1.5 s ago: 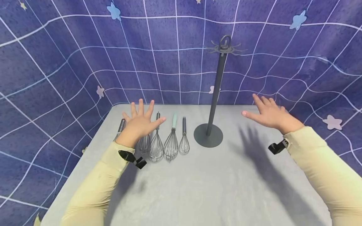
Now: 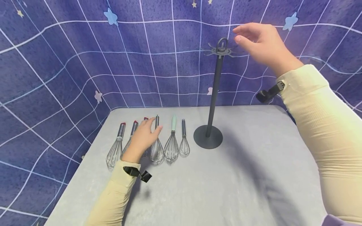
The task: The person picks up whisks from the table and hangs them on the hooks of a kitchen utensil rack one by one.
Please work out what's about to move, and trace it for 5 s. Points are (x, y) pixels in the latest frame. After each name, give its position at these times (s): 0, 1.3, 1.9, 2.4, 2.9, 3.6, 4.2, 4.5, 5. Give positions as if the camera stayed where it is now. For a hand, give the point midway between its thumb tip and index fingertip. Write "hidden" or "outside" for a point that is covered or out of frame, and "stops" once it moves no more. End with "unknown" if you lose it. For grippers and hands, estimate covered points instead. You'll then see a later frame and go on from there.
steel whisk with red cap: (117, 145) (117, 145) (120, 141) (121, 141) (119, 141) (112, 132) (122, 118) (125, 109) (129, 101)
left hand: (154, 121) (106, 129) (114, 136) (116, 137) (115, 139) (109, 131) (115, 117) (123, 110) (131, 102)
right hand: (231, 35) (221, 43) stops

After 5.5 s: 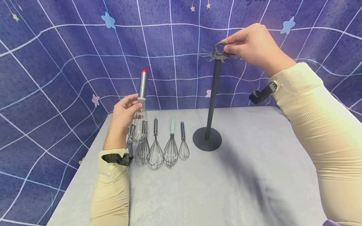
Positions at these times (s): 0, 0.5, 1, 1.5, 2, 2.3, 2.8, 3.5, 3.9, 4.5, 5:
steel whisk with red cap: (140, 107) (153, 102) (164, 100) (171, 98) (176, 99) (178, 99) (182, 98) (187, 97) (190, 96) (196, 94) (201, 92)
left hand: (136, 100) (149, 97) (160, 95) (166, 94) (170, 95) (172, 95) (175, 95) (180, 94) (183, 93) (189, 93) (193, 95)

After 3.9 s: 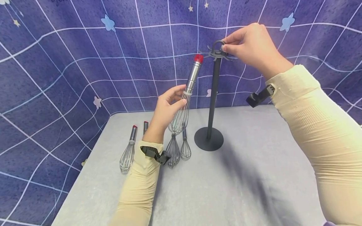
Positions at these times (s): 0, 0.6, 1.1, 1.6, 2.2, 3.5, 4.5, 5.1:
steel whisk with red cap: (187, 95) (194, 93) (199, 92) (200, 91) (203, 89) stops
left hand: (182, 93) (188, 93) (192, 95) (192, 101) (187, 105) (114, 126) (117, 138) (127, 141)

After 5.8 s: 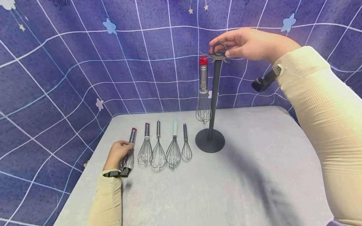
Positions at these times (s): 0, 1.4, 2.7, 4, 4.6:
steel whisk with red cap: (130, 150) (130, 133) (143, 123) (175, 106) (188, 102)
left hand: (127, 145) (126, 124) (140, 116) (171, 102) (183, 98)

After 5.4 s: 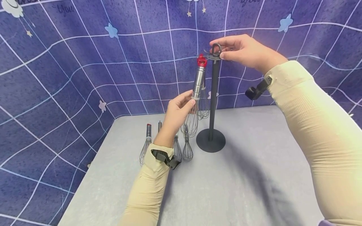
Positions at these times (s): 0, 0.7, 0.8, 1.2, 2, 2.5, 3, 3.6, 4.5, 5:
steel whisk with red cap: (195, 99) (200, 97) (200, 97) (199, 98) (201, 95) stops
steel whisk with red cap: (148, 144) (148, 144) (148, 144) (148, 144) (148, 144) (148, 144) (148, 144) (148, 144) (137, 150) (138, 149)
left hand: (190, 96) (195, 96) (196, 95) (196, 99) (191, 105) (171, 114) (151, 120) (144, 129) (144, 139) (143, 137)

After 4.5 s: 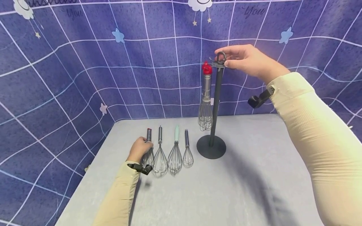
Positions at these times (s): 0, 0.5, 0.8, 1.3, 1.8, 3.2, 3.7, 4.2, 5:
steel whisk with red cap: (148, 149) (148, 148) (147, 145) (150, 138) (156, 129) (179, 112) (185, 111) (197, 111) (210, 110)
left hand: (145, 142) (144, 141) (143, 137) (146, 129) (151, 118) (169, 104) (177, 103) (186, 103) (197, 102)

